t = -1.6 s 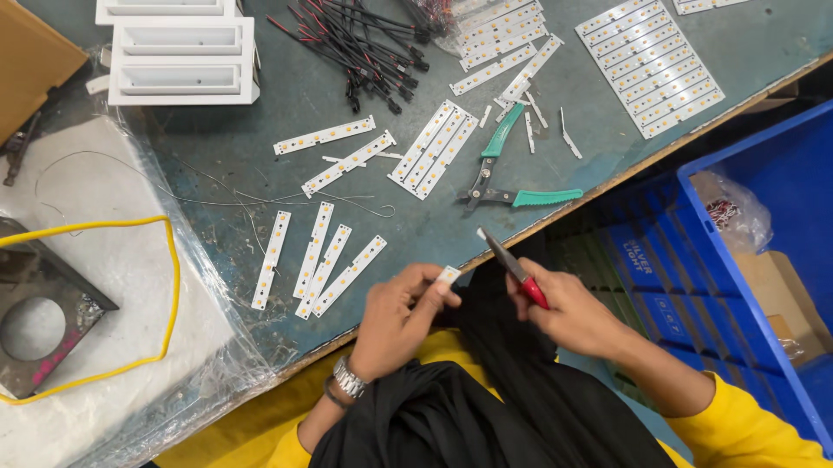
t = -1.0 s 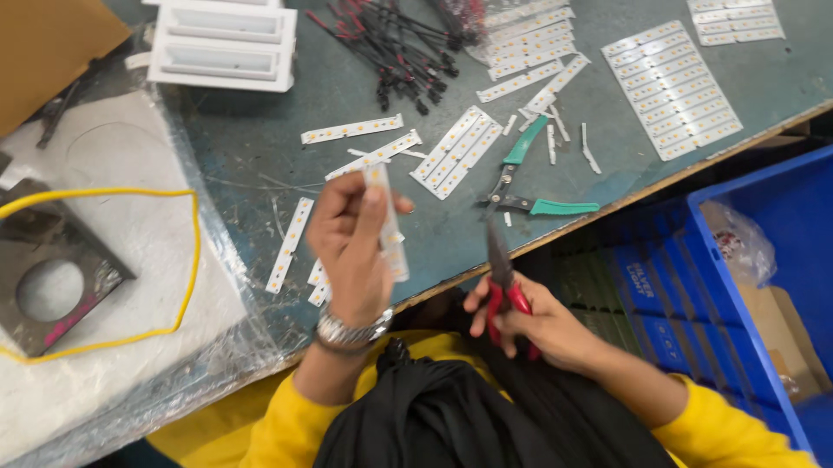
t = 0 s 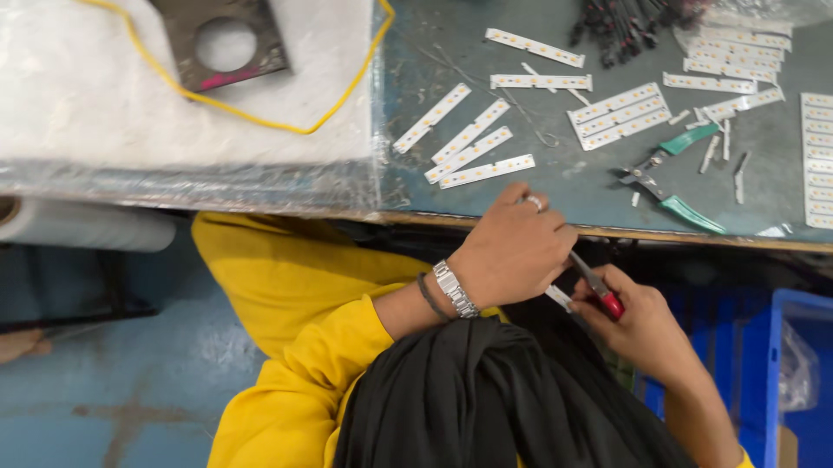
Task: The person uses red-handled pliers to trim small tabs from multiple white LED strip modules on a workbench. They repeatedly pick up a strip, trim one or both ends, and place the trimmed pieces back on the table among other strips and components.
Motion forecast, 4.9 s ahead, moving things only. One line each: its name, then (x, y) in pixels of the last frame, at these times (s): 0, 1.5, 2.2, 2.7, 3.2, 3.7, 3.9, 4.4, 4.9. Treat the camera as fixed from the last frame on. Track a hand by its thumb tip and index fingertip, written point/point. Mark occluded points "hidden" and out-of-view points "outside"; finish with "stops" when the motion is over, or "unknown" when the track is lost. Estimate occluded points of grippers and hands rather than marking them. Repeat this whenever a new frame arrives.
red-handled pliers: (601, 292) (545, 321) (540, 328) (543, 334) (556, 330) (597, 309) (613, 309) (706, 268) (618, 261)
white LED strip: (547, 286) (496, 277) (490, 274) (495, 276) (509, 276) (396, 86) (388, 94) (373, 101) (373, 101)
white LED strip: (535, 48) (535, 48) (535, 48) (535, 48) (535, 48) (535, 48) (535, 48) (530, 55) (611, 197)
left hand: (567, 257)/(559, 237) (510, 275)/(501, 275) (511, 273)/(502, 273) (514, 276)/(509, 271) (528, 275)/(522, 277) (416, 91)/(417, 74) (415, 84)/(406, 62) (528, 63)/(523, 47) (605, 201)/(610, 187)
right hand: (575, 304)/(588, 292) (542, 361)/(521, 308) (537, 362)/(523, 327) (542, 375)/(528, 345) (549, 368)/(537, 342) (586, 354)/(577, 316) (600, 356)/(587, 312) (693, 313)/(678, 269) (598, 304)/(594, 262)

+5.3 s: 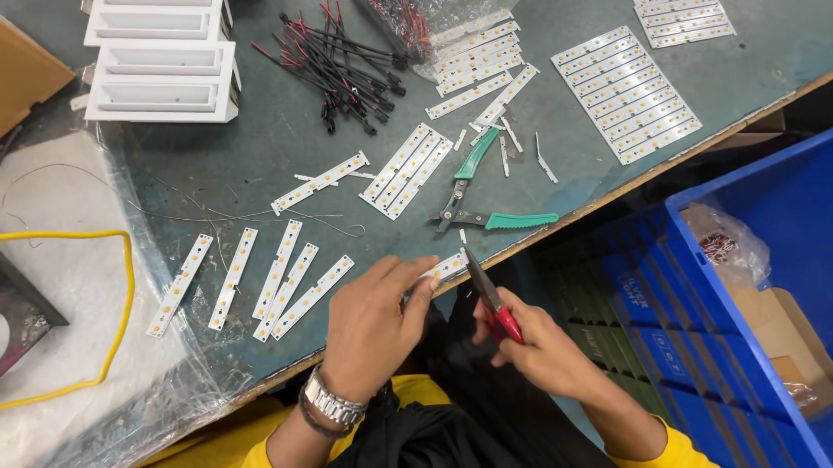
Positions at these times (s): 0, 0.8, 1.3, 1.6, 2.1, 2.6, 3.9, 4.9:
red-handled pliers: (496, 307) (503, 294) (500, 273) (506, 302) (545, 180) (494, 284) (498, 291) (509, 290)
white LED strip: (427, 277) (421, 280) (414, 268) (424, 274) (398, 259) (392, 257) (413, 282) (421, 287)
left hand: (431, 281)/(433, 263) (428, 282)/(428, 264) (425, 270)/(423, 252) (435, 274)/(441, 258) (403, 258)/(395, 247) (363, 261)/(362, 256) (428, 289)/(422, 259) (435, 287)/(428, 267)
right hand: (503, 348)/(476, 315) (514, 316)/(505, 295) (520, 293)/(511, 266) (525, 355)/(497, 330) (571, 200)/(562, 170) (501, 331)/(473, 281) (507, 325)/(493, 303) (513, 327)/(499, 305)

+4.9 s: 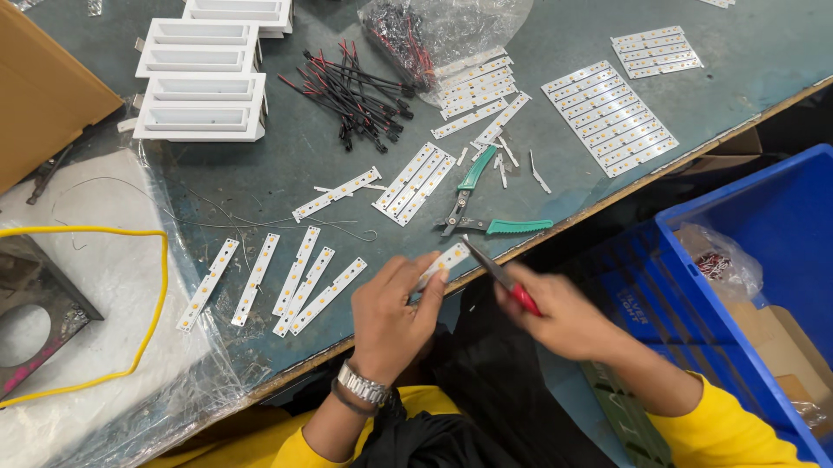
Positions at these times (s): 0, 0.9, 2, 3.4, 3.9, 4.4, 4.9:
red-handled pliers: (512, 285) (596, 198) (537, 318) hidden hidden hidden hidden
white LED strip: (432, 272) (220, 275) (202, 281) stops
white LED strip: (336, 192) (336, 192) (348, 188) (289, 342) (413, 383) (444, 408) (430, 390)
left hand: (445, 274)/(438, 256) (235, 270)/(218, 260) (349, 191)/(338, 188) (292, 344)/(283, 341) (415, 394)/(410, 390) (449, 418)/(443, 414) (430, 399)/(425, 400)
right hand: (517, 319)/(503, 299) (602, 242)/(577, 196) (537, 333)/(533, 325) (489, 302)/(490, 294) (469, 329)/(482, 310) (465, 356)/(468, 340) (492, 297)/(483, 285)

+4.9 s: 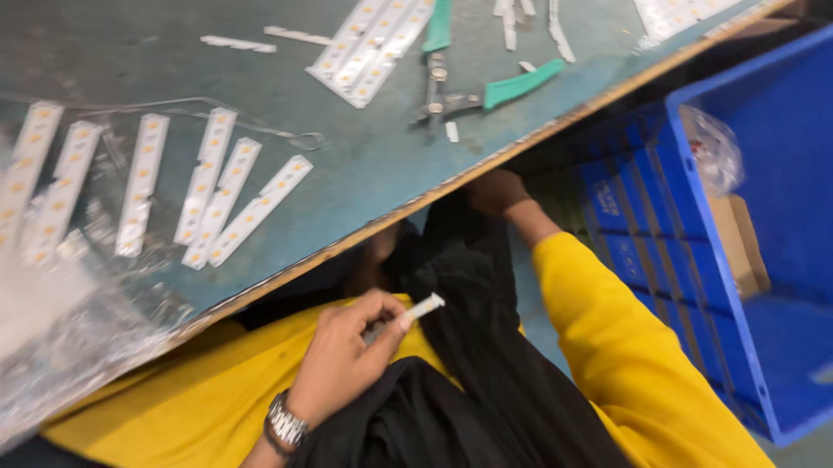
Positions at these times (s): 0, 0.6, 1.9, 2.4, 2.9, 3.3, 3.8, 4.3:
red-handled pliers: hidden (503, 276) (467, 260) (472, 257) (469, 239) (463, 198) (540, 104) (555, 72)
white LED strip: (405, 319) (387, 268) (371, 271) (372, 272) (373, 263) (367, 219) (411, 146) (379, 149)
left hand: (404, 322)/(399, 321) (370, 254)/(396, 256) (367, 273)/(378, 269) (368, 276)/(379, 269) (368, 269)/(374, 258) (360, 225)/(371, 213) (408, 147)/(420, 145) (381, 144)/(385, 143)
right hand: (467, 190)/(458, 175) (513, 319)/(470, 289) (475, 281)/(456, 266) (479, 266)/(466, 255) (483, 246)/(469, 234) (481, 208)/(468, 197) (548, 128)/(533, 111) (573, 125)/(528, 96)

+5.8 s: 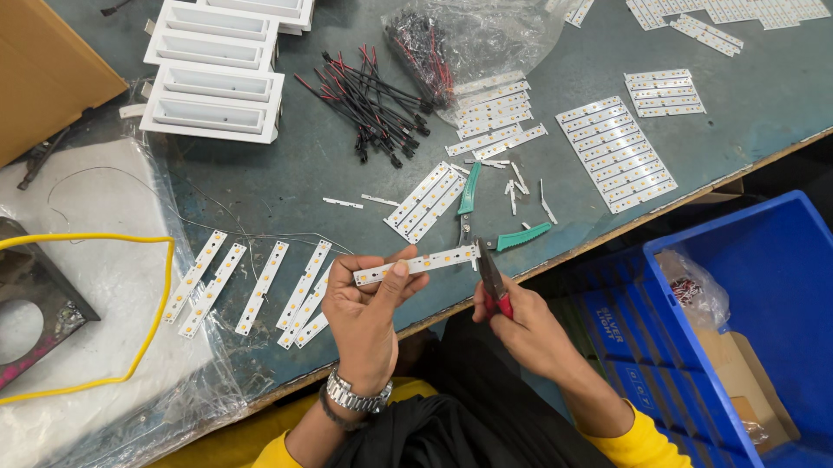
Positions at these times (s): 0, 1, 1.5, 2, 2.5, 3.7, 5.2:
red-handled pliers: (496, 294) (506, 296) (502, 311) (524, 284) (541, 265) (567, 208) (592, 274)
white LED strip: (416, 264) (424, 294) (419, 315) (453, 309) (468, 287) (267, 207) (267, 207)
left hand: (398, 267)/(382, 259) (414, 290)/(423, 289) (412, 319)/(422, 323) (444, 316)/(455, 311) (460, 294)/(473, 291) (380, 196)/(366, 181) (491, 153)/(467, 141)
right hand: (498, 322)/(480, 300) (507, 310)/(500, 299) (505, 335)/(498, 325) (535, 292)/(528, 281) (552, 286)/(543, 271) (582, 241)/(544, 217) (583, 315)/(566, 275)

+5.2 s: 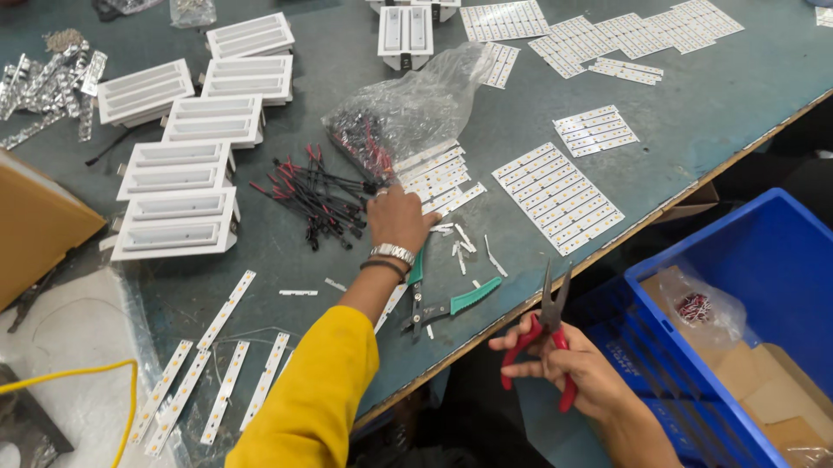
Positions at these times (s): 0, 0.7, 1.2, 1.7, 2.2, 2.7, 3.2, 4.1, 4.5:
red-handled pliers: (548, 325) (549, 320) (541, 323) (515, 351) (506, 361) (502, 360) (501, 358) (512, 371) (511, 337)
white LED strip: (432, 203) (401, 221) (407, 229) (425, 306) (418, 336) (423, 339) (420, 338) (434, 350) (432, 347)
white LED strip: (456, 202) (419, 226) (421, 221) (406, 232) stops
white LED strip: (439, 187) (421, 200) stops
left hand: (438, 216)/(413, 209) (393, 242)/(380, 225) (394, 240)/(391, 224) (409, 319)/(413, 307) (418, 351)/(421, 323) (422, 353)/(427, 328) (421, 352)/(426, 326) (432, 360)/(435, 335) (431, 361)/(433, 342)
right hand: (547, 370)/(522, 330) (545, 359)/(521, 322) (539, 363)/(515, 325) (517, 383)/(491, 350) (504, 387)/(489, 363) (509, 388)/(493, 370) (506, 382)/(493, 365) (512, 399)/(500, 386) (518, 344)/(508, 331)

